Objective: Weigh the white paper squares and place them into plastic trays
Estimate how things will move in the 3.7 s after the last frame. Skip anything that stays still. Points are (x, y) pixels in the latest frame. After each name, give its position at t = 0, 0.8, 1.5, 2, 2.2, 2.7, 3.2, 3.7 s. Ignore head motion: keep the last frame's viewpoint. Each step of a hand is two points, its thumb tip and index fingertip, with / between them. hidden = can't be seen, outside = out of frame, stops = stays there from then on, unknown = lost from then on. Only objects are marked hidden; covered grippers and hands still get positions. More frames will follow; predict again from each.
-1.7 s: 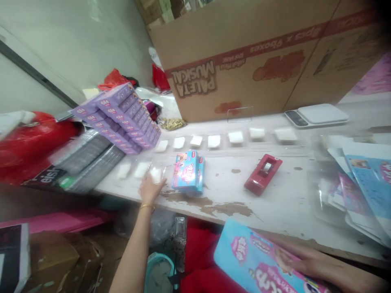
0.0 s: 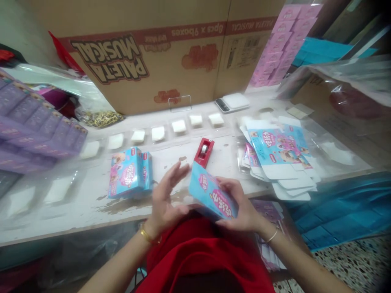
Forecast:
blue and pink printed box: (213, 194) (201, 173) (203, 173) (204, 174) (202, 170) (220, 152) (219, 154) (214, 161)
left hand: (186, 214)/(181, 166) (178, 171)/(191, 161) (195, 186)/(203, 174) (190, 189)/(200, 175) (188, 176)/(193, 158) (198, 157)/(197, 165) (196, 166)/(192, 173) (193, 168)/(189, 176)
right hand: (216, 225)/(221, 186) (211, 184)/(211, 174) (213, 181)/(212, 177) (213, 186)/(210, 178) (218, 168)/(215, 163) (225, 137)/(215, 139) (226, 138)/(217, 141) (232, 140)/(227, 143)

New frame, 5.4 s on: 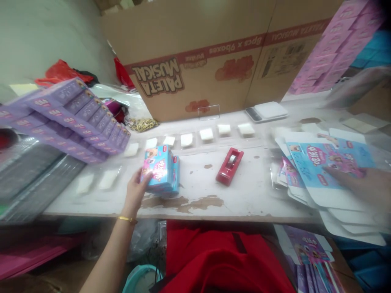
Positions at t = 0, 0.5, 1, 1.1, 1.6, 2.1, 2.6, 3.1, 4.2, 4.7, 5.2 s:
blue and pink printed box: (156, 167) (164, 164) (160, 165) stops
blue and pink printed box: hidden hidden (292, 163) (253, 188) (246, 215) (235, 213) (241, 219) (237, 220) (244, 168) (244, 171) (247, 170)

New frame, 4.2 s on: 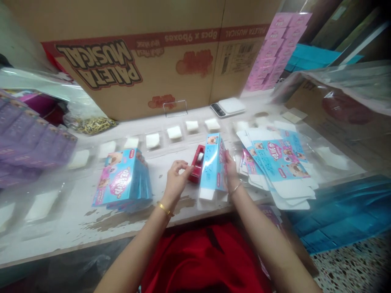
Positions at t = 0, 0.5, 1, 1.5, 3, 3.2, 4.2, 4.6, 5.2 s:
clear plastic tray with white paper squares: (42, 205) (42, 205) (42, 205) (42, 205) (34, 211) (33, 201) hidden hidden hidden
blue and pink printed box: (213, 167) (212, 169) (215, 169) (210, 172) hidden (196, 246) (205, 209) (196, 194) (195, 201)
left hand: (194, 168)/(190, 174) (194, 175)/(191, 181) (191, 183)/(189, 188) (201, 183)/(195, 195) (58, 214)/(25, 212) (53, 216)/(30, 203) (198, 261)/(201, 208) (194, 202)/(184, 179) (189, 220)/(198, 198)
right hand: (225, 149)/(214, 151) (226, 149)/(214, 150) (228, 148)/(217, 151) (214, 194)/(216, 187) unknown

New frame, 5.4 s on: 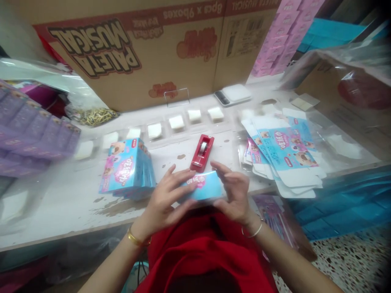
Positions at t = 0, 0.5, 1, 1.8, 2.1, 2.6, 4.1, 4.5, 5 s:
blue and pink printed box: (200, 187) (200, 185) (229, 193) (229, 189) (229, 189) (229, 189) (223, 200) (229, 189) (221, 196)
white tape roll core: (203, 146) (203, 146) (203, 146) (203, 145) (203, 144) (203, 142) (195, 161) stops
left hand: (191, 199)/(199, 186) (191, 199)/(200, 184) (184, 161)/(186, 157) (199, 155)/(198, 160) (200, 153)/(199, 157) (195, 150)/(194, 156) (206, 186)/(203, 193) (203, 187)/(199, 197) (208, 193)/(202, 208)
right hand: (214, 199)/(220, 180) (211, 196)/(207, 189) (231, 161)/(227, 163) (199, 149)/(203, 147) (200, 146)/(203, 146) (200, 145)/(202, 143) (224, 201)/(232, 191) (230, 208)/(241, 188) (227, 214)/(232, 195)

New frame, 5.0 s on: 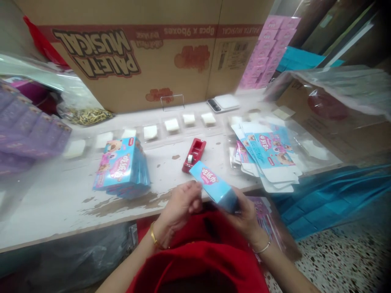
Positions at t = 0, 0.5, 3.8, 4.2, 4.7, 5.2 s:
blue and pink printed box: (214, 186) (210, 202) (111, 154) stops
white tape roll core: (190, 159) (190, 159) (190, 159) (190, 159) (175, 174) (175, 177)
small black tape spindle: hidden hidden (174, 172) (174, 172) (174, 178) (175, 180)
left hand: (202, 182)/(196, 199) (199, 205)/(203, 181) unknown
right hand: (219, 206)/(223, 188) (213, 221)/(213, 194) (192, 189)/(192, 188) (196, 185)/(195, 189) (180, 180)/(177, 171) (175, 181)/(176, 181)

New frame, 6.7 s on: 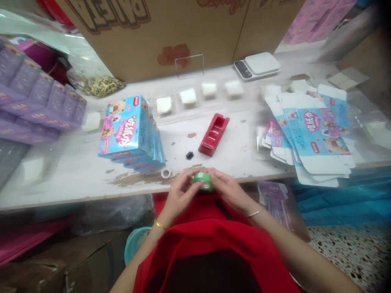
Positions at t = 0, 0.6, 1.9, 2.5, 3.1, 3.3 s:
green tape roll: (203, 181) (207, 183) (214, 185) (207, 179) (209, 176) (207, 176)
left hand: (199, 185)/(198, 173) (211, 184)/(205, 181) (216, 192)/(213, 186) (211, 184)/(210, 177) (214, 179)/(209, 175) (213, 179)/(207, 174)
right hand: (211, 176)/(206, 181) (213, 177)/(207, 182) (212, 187)/(217, 193) (214, 186)/(210, 186) (216, 179)/(211, 181) (216, 179)/(211, 182)

